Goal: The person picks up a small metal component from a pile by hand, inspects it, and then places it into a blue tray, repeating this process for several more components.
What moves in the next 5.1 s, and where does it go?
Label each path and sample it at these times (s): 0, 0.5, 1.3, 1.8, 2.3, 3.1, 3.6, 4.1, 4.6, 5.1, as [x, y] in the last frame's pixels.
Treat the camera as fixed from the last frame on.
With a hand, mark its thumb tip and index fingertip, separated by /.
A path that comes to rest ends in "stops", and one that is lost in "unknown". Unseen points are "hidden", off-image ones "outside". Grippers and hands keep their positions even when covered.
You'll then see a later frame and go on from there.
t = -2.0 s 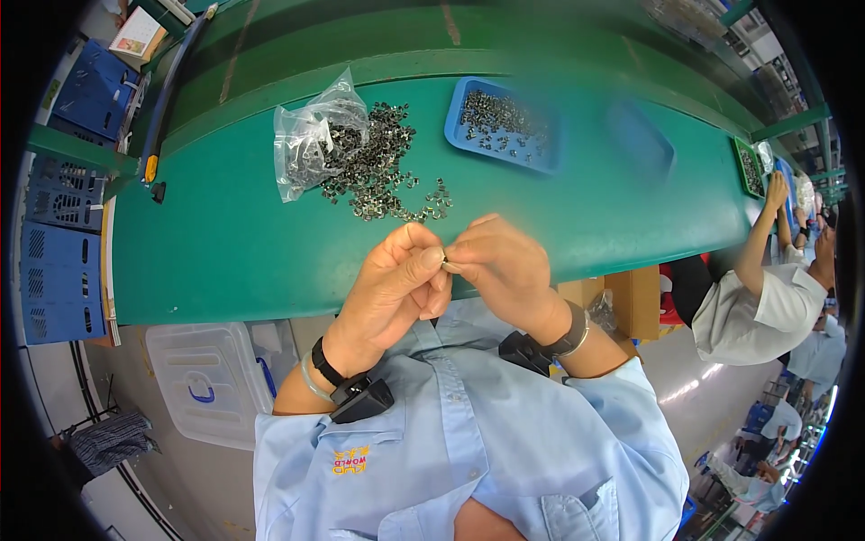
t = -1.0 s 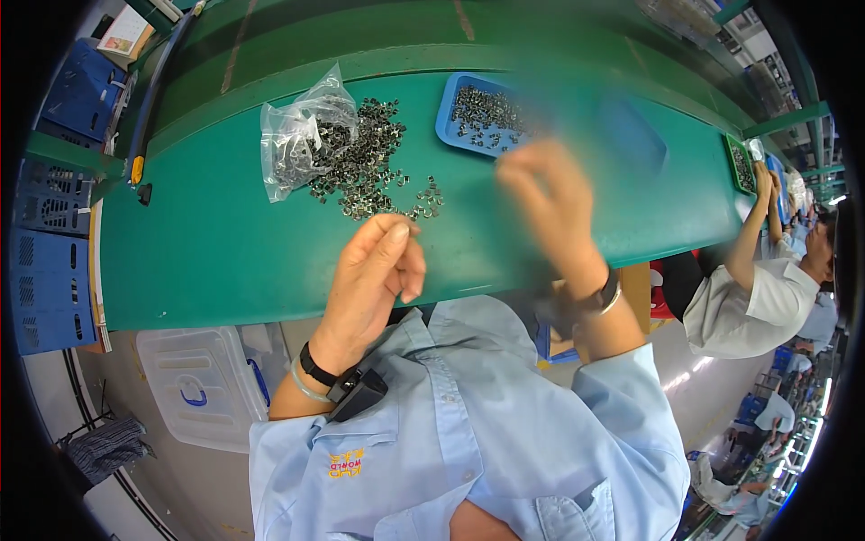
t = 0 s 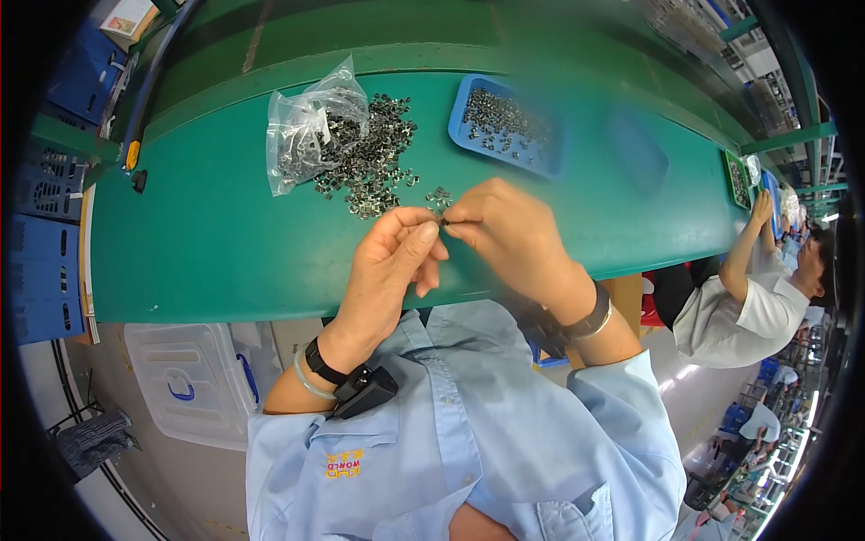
small metal component: [445, 222] [452, 245] [449, 237] [457, 251] [453, 241] [448, 249] [448, 244] [450, 249] [451, 255] [451, 245]
left hand: [426, 228]/[435, 226] [436, 236]/[445, 237] [430, 237]/[445, 238] [444, 251]/[449, 247] [439, 241]/[442, 236] [438, 248]/[441, 246] [440, 250]/[442, 251] [437, 248]/[445, 250] [435, 246]/[443, 252] [439, 241]/[440, 250]
right hand: [452, 230]/[458, 216] [457, 250]/[467, 236] [455, 249]/[462, 234] [461, 258]/[473, 244] [459, 251]/[466, 236] [455, 258]/[462, 243] [454, 256]/[460, 241] [456, 256]/[464, 242] [453, 261]/[459, 248] [457, 252]/[462, 242]

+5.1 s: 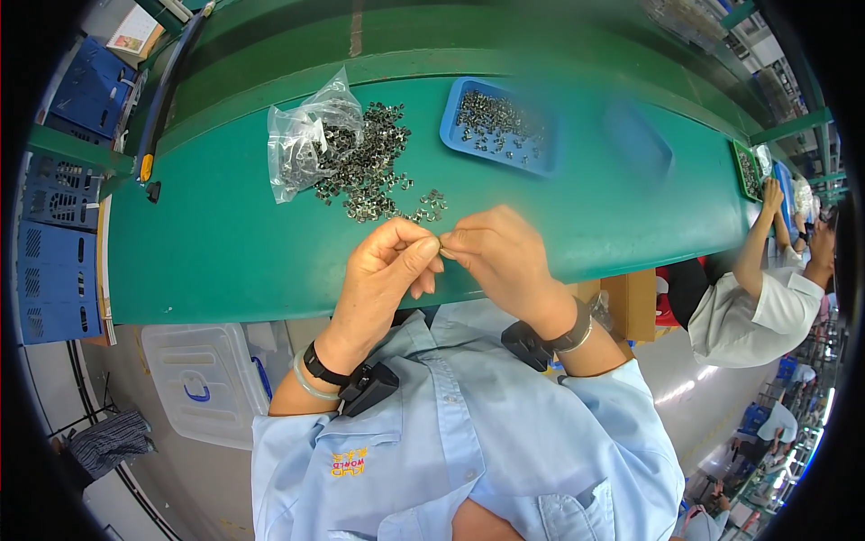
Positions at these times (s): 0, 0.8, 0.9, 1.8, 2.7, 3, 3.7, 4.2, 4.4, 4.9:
small metal component: [441, 245] [438, 242] [438, 244] [435, 257] [439, 253] [440, 245] [445, 250] [468, 208] hidden hidden
left hand: [428, 241]/[430, 250] [419, 236]/[427, 244] [417, 237]/[427, 246] [417, 247]/[429, 252] [424, 244]/[431, 251] [422, 234]/[433, 246] [429, 251]/[435, 253] [409, 231]/[423, 231] [379, 230]/[392, 228] [391, 235]/[403, 233]
right hand: [449, 252]/[451, 242] [441, 254]/[449, 239] [442, 254]/[448, 241] [443, 263]/[444, 249] [448, 260]/[450, 250] [445, 254]/[450, 245] [447, 258]/[451, 247] [480, 199]/[481, 190] [523, 127]/[524, 123] [452, 215]/[452, 201]

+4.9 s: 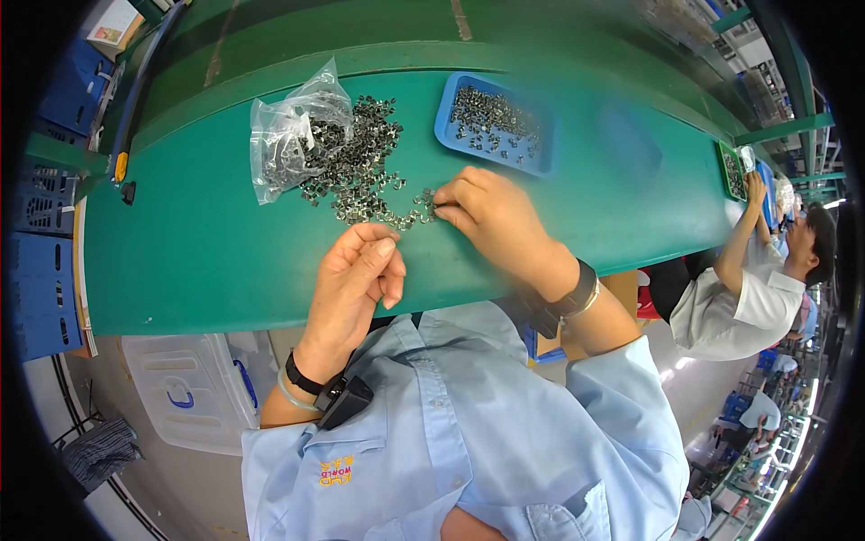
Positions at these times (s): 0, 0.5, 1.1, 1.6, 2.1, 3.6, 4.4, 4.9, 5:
small metal component: [432, 204] [446, 238] [442, 246] [436, 244] [432, 260] [438, 265] [437, 274] stops
left hand: [385, 239]/[396, 236] [432, 238]/[439, 238] [427, 244]/[437, 239] [423, 245]/[433, 240] [420, 255]/[424, 258] [418, 259]/[426, 268] [424, 265]/[424, 272] stops
right hand: [446, 216]/[445, 201] [452, 250]/[443, 233] [454, 252]/[452, 237] [445, 253]/[448, 238] [440, 268]/[444, 252] [442, 271]/[449, 261] stops

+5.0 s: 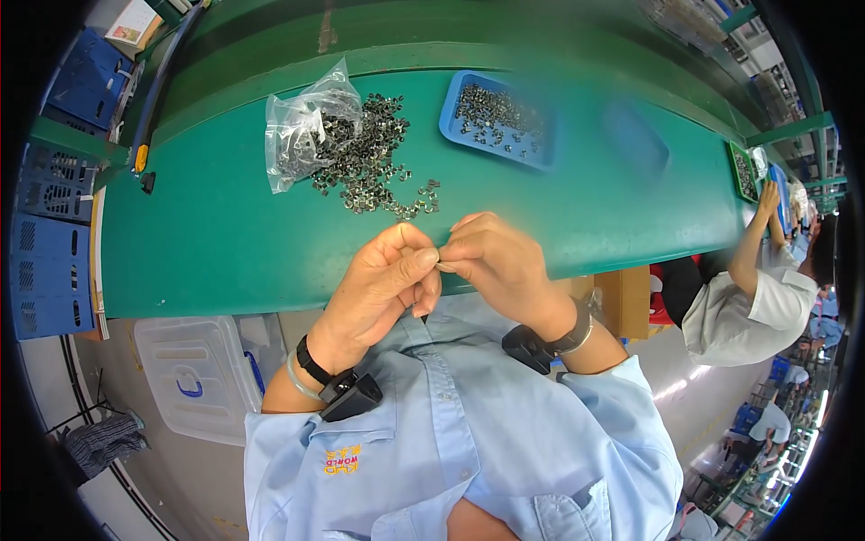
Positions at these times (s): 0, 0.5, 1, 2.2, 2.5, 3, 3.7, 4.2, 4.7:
small metal component: hidden hidden hidden [435, 227] [437, 238] [433, 243] [423, 236] [422, 248] [426, 259]
left hand: [425, 248]/[427, 258] [424, 243]/[432, 257] [427, 250]/[432, 258] [422, 223]/[435, 225] [420, 232]/[435, 238] [419, 238]/[431, 241] [406, 236]/[424, 233] [405, 245]/[421, 242] [411, 252]/[421, 255]
right hand: [443, 264]/[452, 253] [444, 262]/[452, 250] [443, 264]/[450, 254] [447, 234]/[447, 216] [444, 250]/[447, 230] [441, 255]/[444, 236] [435, 247]/[434, 229] [433, 254]/[435, 242] [435, 263]/[440, 254]

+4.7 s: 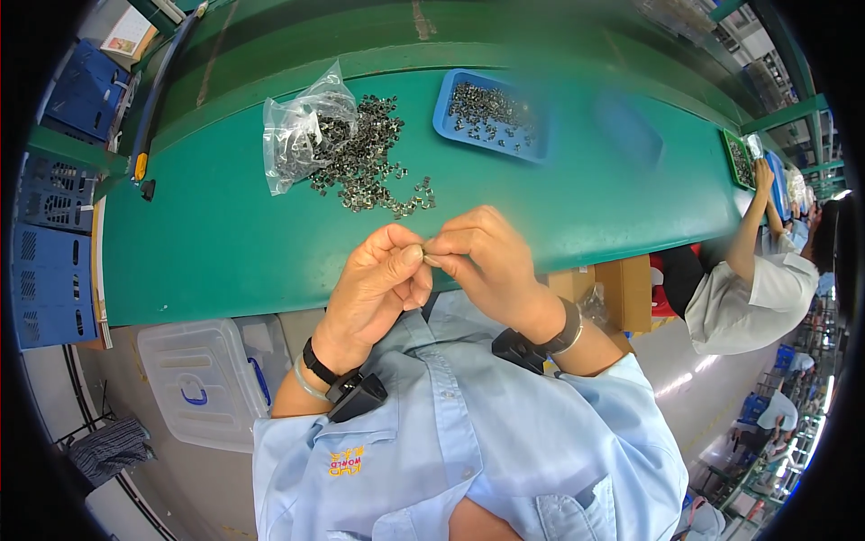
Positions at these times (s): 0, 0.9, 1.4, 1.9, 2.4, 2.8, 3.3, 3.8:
small metal component: [424, 253] [438, 248] [439, 253] [438, 250] [441, 249] [442, 245] [447, 239] hidden
left hand: [408, 246]/[419, 249] [425, 246]/[432, 249] [422, 246]/[433, 255] [423, 245]/[431, 251] [428, 239]/[430, 250] [424, 232]/[431, 250] [432, 228]/[438, 239] unknown
right hand: [433, 257]/[438, 248] [447, 258]/[448, 246] [446, 261]/[451, 250] [446, 260]/[449, 246] [446, 258]/[451, 246] [448, 251]/[452, 239] [454, 240]/[459, 233] [468, 162]/[459, 147]

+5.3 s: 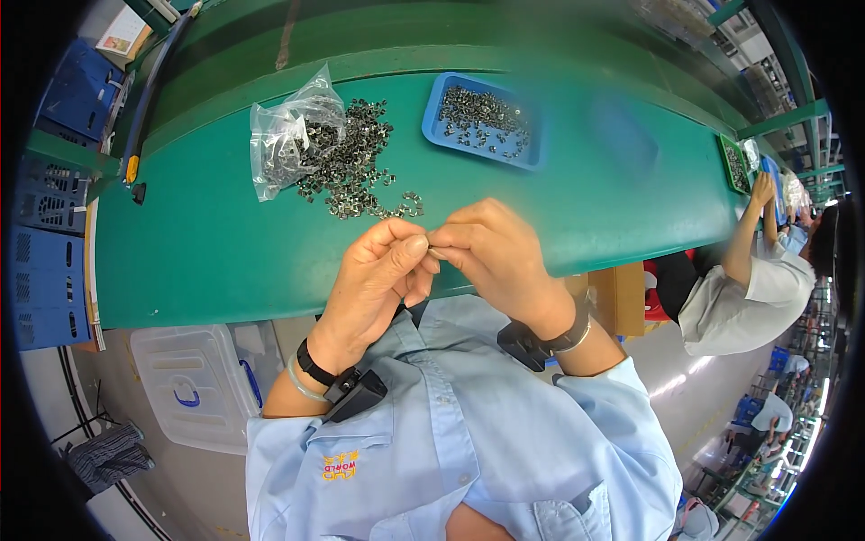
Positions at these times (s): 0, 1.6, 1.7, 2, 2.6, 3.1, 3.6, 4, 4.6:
small metal component: hidden hidden hidden hidden hidden [418, 197] [425, 217] [421, 230] [425, 242]
left hand: [414, 236]/[425, 242] [413, 240]/[418, 255] [412, 240]/[418, 254] [416, 240]/[422, 255] [371, 224]/[387, 223] [373, 228]/[383, 228] [414, 218]/[423, 222] [405, 226]/[425, 232] [409, 234]/[419, 245]
right hand: [439, 253]/[440, 238] [433, 260]/[438, 248] [434, 260]/[439, 247] [438, 258]/[441, 247] [484, 137]/[483, 123] [435, 200]/[424, 192] [434, 227]/[430, 213] [432, 237]/[429, 219] [433, 248]/[434, 237]

